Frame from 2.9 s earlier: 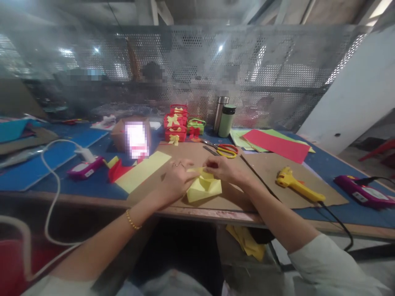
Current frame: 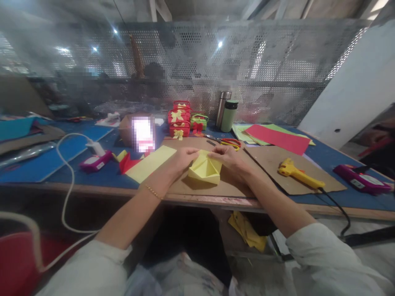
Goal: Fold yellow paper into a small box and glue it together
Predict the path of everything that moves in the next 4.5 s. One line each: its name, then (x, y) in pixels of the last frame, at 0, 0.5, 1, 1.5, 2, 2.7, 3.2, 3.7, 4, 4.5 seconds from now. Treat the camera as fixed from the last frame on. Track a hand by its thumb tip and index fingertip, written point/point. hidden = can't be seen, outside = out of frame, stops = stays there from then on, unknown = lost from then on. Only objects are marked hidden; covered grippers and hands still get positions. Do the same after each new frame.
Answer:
folded yellow paper box: (205, 168) (206, 169) (206, 169) (207, 167) (205, 168) (204, 166) (203, 160) (204, 159) (203, 159) (204, 162)
left hand: (203, 155)/(204, 152) (201, 157)/(202, 155) (202, 160)/(203, 157) (199, 157)/(203, 152) (203, 150)/(203, 153) (201, 154)/(201, 151) (196, 150)/(196, 147) (199, 151)/(198, 148) (199, 152)/(198, 150) (194, 152)/(202, 152)
right hand: (207, 155)/(212, 159) (207, 156)/(211, 159) (206, 157)/(210, 160) (206, 156)/(209, 159) (208, 156)/(207, 160) (209, 157)/(204, 155) (211, 153)/(208, 154) (211, 151)/(210, 148) (211, 152)/(211, 148) (212, 148)/(214, 151)

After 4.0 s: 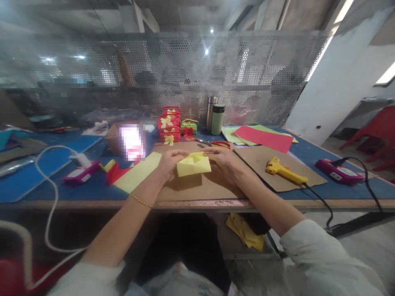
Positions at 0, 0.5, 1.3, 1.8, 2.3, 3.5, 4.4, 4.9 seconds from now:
folded yellow paper box: (194, 164) (195, 167) (195, 168) (197, 171) (197, 172) (197, 174) (195, 177) (196, 178)
left hand: (189, 156)/(189, 155) (184, 157)/(192, 156) (190, 154)/(192, 154) (193, 158)/(193, 160) (194, 157)/(194, 160) (197, 166)/(195, 167) (196, 168)/(192, 173) (199, 166)/(195, 172)
right hand: (201, 156)/(201, 152) (201, 152)/(205, 155) (200, 156)/(201, 156) (200, 154)/(201, 156) (196, 159)/(198, 159) (199, 168)/(199, 167) (196, 167)/(200, 169) (194, 169)/(200, 170)

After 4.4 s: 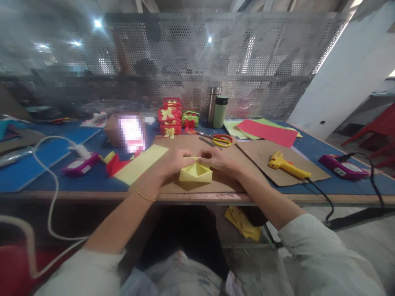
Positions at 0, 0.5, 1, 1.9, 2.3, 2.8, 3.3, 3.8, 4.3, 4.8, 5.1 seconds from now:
folded yellow paper box: (196, 171) (197, 172) (194, 164) (195, 169) (196, 168) (196, 166) (197, 169) (197, 163) (197, 162) (197, 164) (196, 168)
left hand: (197, 162)/(192, 167) (200, 159)/(196, 166) (194, 152)/(192, 155) (196, 155)/(195, 159) (196, 156)/(195, 160) (196, 154)/(194, 158) (198, 156)/(195, 161) (193, 151)/(191, 153) (191, 149)/(191, 153) (194, 152)/(192, 155) (197, 155)/(195, 157)
right hand: (197, 161)/(201, 163) (195, 162)/(200, 164) (199, 150)/(204, 156) (197, 155)/(203, 159) (198, 153)/(203, 158) (197, 154)/(205, 159) (196, 155)/(200, 160) (200, 151)/(202, 157) (201, 150)/(203, 156) (198, 152)/(203, 159) (199, 154)/(203, 160)

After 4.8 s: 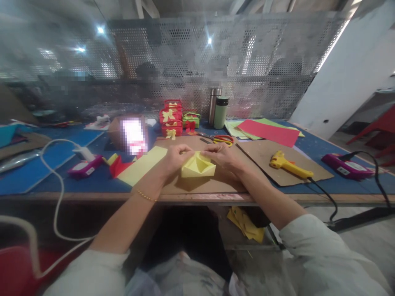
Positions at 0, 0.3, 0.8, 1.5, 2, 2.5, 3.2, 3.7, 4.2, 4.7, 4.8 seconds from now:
left hand: (195, 153)/(193, 156) (198, 156)/(196, 158) (197, 154)/(194, 158) (198, 157)/(196, 161) (199, 155)/(197, 159) (197, 156)/(194, 162) (199, 158)/(197, 160) (198, 153)/(195, 153) (198, 159)/(194, 156) (202, 159)/(197, 157) (203, 159)/(198, 157)
right hand: (199, 153)/(204, 160) (199, 155)/(204, 161) (201, 152)/(205, 159) (199, 155)/(204, 161) (198, 158)/(199, 159) (196, 161)/(199, 162) (198, 160)/(201, 162) (204, 154)/(203, 157) (201, 156)/(204, 159) (198, 161)/(196, 160) (199, 161)/(196, 160)

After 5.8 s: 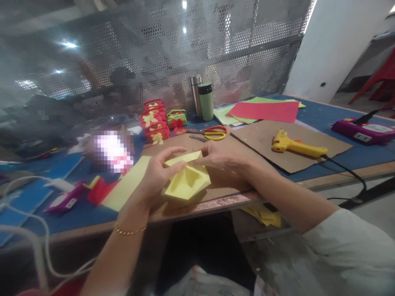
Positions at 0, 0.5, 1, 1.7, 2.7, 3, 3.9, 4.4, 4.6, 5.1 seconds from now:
folded yellow paper box: (187, 177) (182, 177) (172, 169) (175, 170) (173, 170) (172, 170) (174, 173) (174, 174) (173, 176) (182, 180)
left hand: (187, 163)/(185, 152) (183, 160)/(179, 166) (163, 156)/(162, 159) (171, 155)/(168, 162) (166, 155)/(165, 160) (165, 155)/(164, 162) (167, 157)/(165, 166) (167, 158)/(166, 165) (168, 158)/(166, 168) (179, 161)/(176, 172)
right hand: (187, 168)/(185, 166) (190, 170)/(194, 174) (190, 165)/(191, 167) (190, 171)/(196, 170) (192, 168)/(197, 171) (194, 168)/(198, 171) (196, 169)/(200, 173) (197, 170)/(202, 175) (197, 171)/(205, 176) (188, 174)/(187, 173)

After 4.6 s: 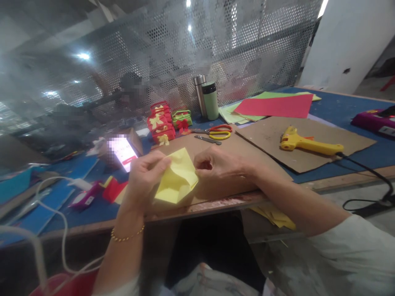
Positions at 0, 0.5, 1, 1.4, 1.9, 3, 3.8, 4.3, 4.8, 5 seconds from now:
folded yellow paper box: (177, 177) (185, 180) (190, 179) (189, 180) (190, 180) (189, 181) (179, 182) (180, 182) (173, 178) (174, 178)
left hand: (172, 159)/(170, 169) (182, 162)/(180, 172) (185, 172)/(186, 165) (186, 173)/(184, 171) (187, 173)/(185, 170) (189, 173)/(185, 174) (180, 175)/(175, 168) (181, 175)/(176, 169) (173, 170)/(168, 166) (174, 170)/(170, 166)
right hand: (200, 172)/(207, 176) (190, 175)/(190, 173) (190, 173)/(191, 172) (190, 175)/(188, 173) (189, 172)/(190, 173) (188, 173)/(196, 176) (199, 181)/(202, 182) (195, 183)/(198, 187) (199, 175)/(202, 179) (196, 178)/(205, 181)

